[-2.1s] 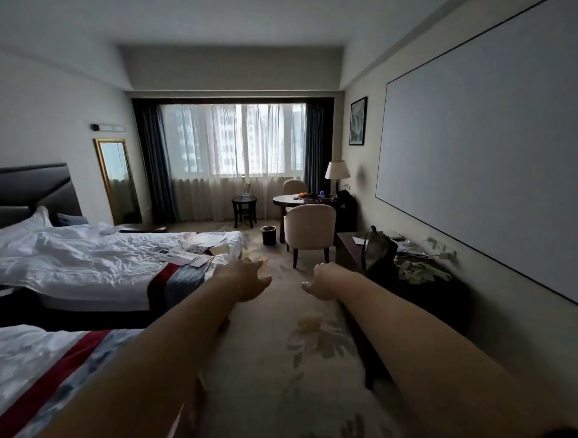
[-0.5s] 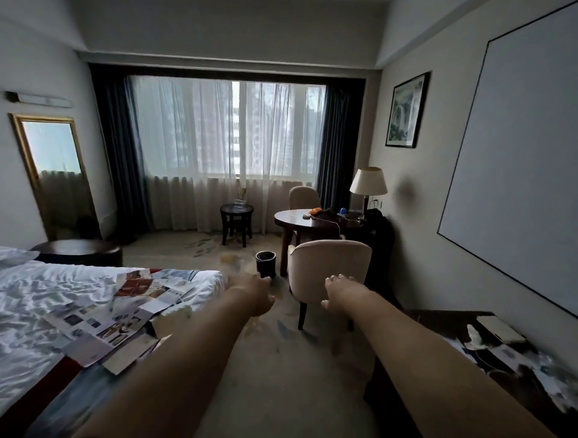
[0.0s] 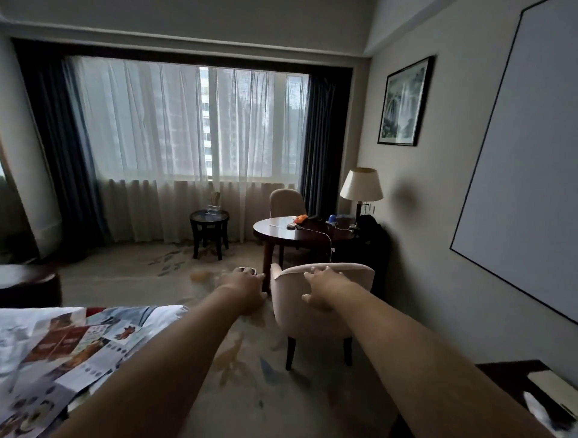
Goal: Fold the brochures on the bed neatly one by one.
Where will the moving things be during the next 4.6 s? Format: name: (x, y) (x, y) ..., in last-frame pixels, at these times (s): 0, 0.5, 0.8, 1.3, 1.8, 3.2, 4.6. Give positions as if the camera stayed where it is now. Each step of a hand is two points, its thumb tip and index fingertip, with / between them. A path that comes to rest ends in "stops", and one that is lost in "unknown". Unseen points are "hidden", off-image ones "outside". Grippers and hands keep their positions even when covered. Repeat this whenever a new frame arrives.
lilac food brochure with crab cover: (83, 370) (83, 370) (83, 370) (83, 370) (83, 370) (74, 410) (101, 379)
left hand: (268, 292)/(264, 275) (229, 234)/(223, 226) (165, 232)/(154, 225) (30, 260)/outside outside (37, 430)/outside (63, 386)/(42, 395)
right hand: (303, 292)/(306, 268) (245, 231)/(247, 219) (171, 222)/(166, 212) (47, 250)/(30, 242) (5, 271)/outside (77, 397)/(48, 398) (84, 371)/(68, 372)

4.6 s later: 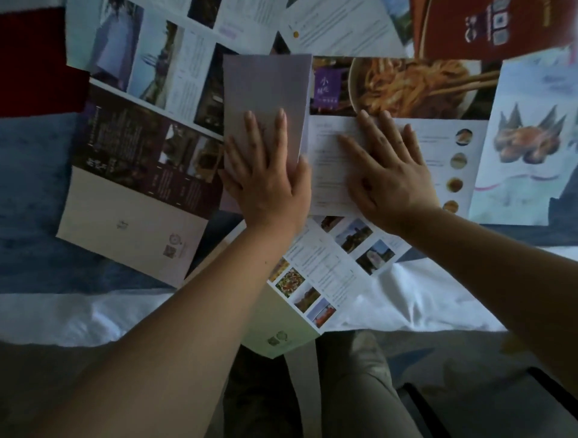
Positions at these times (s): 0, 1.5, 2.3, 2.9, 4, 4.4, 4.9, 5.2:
lilac food brochure with crab cover: (388, 140) (192, 175) (233, 172) (303, 159) (294, 167) (219, 176) (116, 202) (128, 198)
left hand: (300, 157)/(276, 115) (141, 201)/(97, 176) (205, 201)/(156, 152) (290, 191)/(261, 137) (289, 182)/(256, 147) (261, 178)/(204, 134) (125, 208)/(109, 164) (162, 212)/(133, 181)
right hand: (351, 174)/(350, 128) (225, 189)/(225, 145) (248, 198)/(252, 147) (330, 188)/(339, 143) (328, 176)/(350, 129) (254, 204)/(260, 157) (181, 216)/(179, 176) (187, 219)/(180, 180)

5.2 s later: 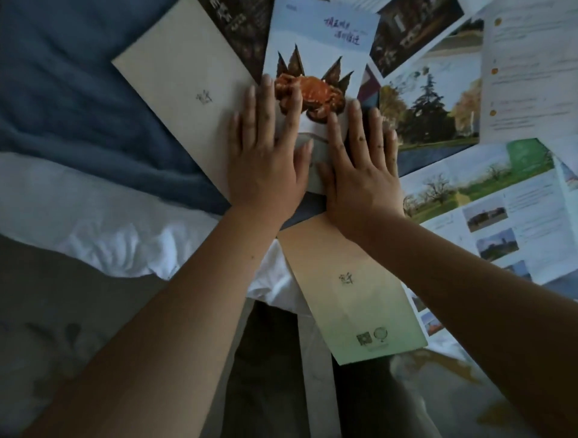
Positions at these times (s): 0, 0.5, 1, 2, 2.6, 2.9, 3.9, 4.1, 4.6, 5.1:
lilac food brochure with crab cover: (314, 95) (306, 90) (124, 100) (136, 98) (137, 94) (137, 91) (135, 108) stops
tan and green brochure with blossom cover: (452, 235) (452, 235) (452, 235) (452, 235) (452, 235) (452, 235) (422, 239) (419, 242) (415, 226) (411, 189)
left hand: (306, 138)/(290, 87) (279, 135)/(269, 89) (78, 120)/(56, 79) (129, 116)/(119, 75) (162, 165)/(136, 77) (159, 162)/(138, 80) (463, 228)/(448, 174) (478, 253)/(454, 204) (430, 274)/(421, 219) (346, 206)/(322, 133)
right hand: (326, 158)/(340, 111) (323, 161)/(338, 104) (197, 146)/(212, 92) (127, 163)/(142, 102) (149, 175)/(152, 88) (154, 171)/(148, 91) (460, 232)/(468, 184) (464, 244)/(468, 194) (456, 236)/(482, 190) (437, 267)/(461, 216)

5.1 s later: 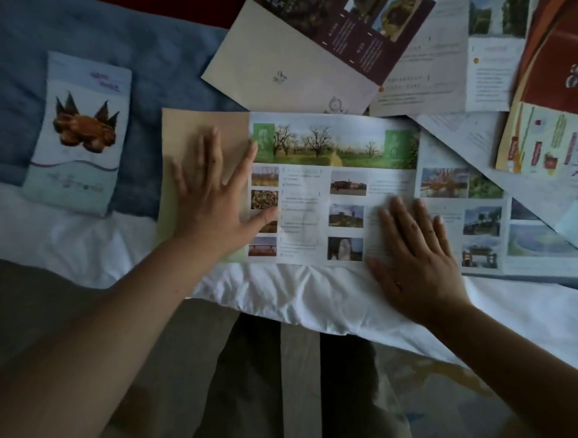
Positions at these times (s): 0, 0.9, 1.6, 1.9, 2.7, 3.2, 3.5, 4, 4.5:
tan and green brochure with blossom cover: (361, 190) (366, 192) (427, 205) (448, 207) (348, 200) (338, 195) (355, 199) (411, 217) (437, 230)
left hand: (277, 205)/(248, 142) (263, 180)/(218, 136) (398, 203)/(370, 151) (435, 217)/(391, 154) (280, 216)/(252, 161) (267, 210)/(224, 148) (308, 213)/(267, 152) (383, 223)/(355, 158) (445, 243)/(424, 177)
right hand: (372, 256)/(390, 207) (372, 212)/(392, 162) (448, 226)/(473, 181) (465, 237)/(490, 194) (324, 246)/(334, 198) (360, 215)/(381, 166) (360, 216)/(382, 167) (428, 248)/(462, 203) (467, 255)/(496, 213)

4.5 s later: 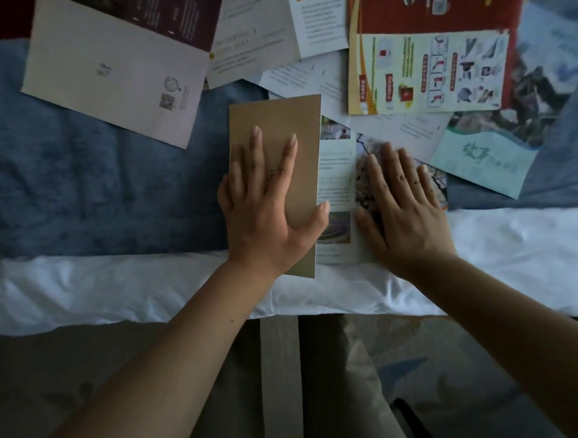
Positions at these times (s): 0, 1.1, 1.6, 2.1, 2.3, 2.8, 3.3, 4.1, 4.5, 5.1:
tan and green brochure with blossom cover: (330, 188) (173, 201) (151, 203) (107, 206) (60, 211) (8, 230) (28, 221) outside outside outside
left hand: (324, 201)/(286, 138) (190, 216)/(142, 170) (153, 208)/(85, 179) (128, 207)/(95, 162) (86, 202)/(49, 157) outside (76, 243)/(51, 213) outside outside outside
right hand: (362, 205)/(380, 154) (222, 217)/(220, 172) (207, 203)/(211, 156) (147, 211)/(149, 160) (108, 216)/(97, 163) (78, 232)/(57, 188) (69, 239)/(55, 202) outside outside outside

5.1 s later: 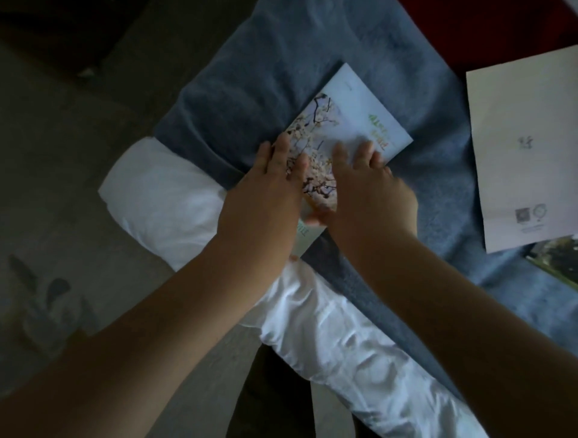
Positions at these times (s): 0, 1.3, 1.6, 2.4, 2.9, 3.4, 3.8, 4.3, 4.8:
tan and green brochure with blossom cover: (325, 155) (385, 202) stops
red fire safety brochure: outside outside outside (449, 262) (438, 274) (448, 272) (446, 264) stops
left hand: (291, 200)/(306, 137) outside outside outside outside outside/(566, 290) (577, 356)/(561, 283) outside/(554, 282) outside
right hand: (303, 215)/(340, 135) outside outside outside outside outside (566, 369)/outside outside (560, 368)/outside

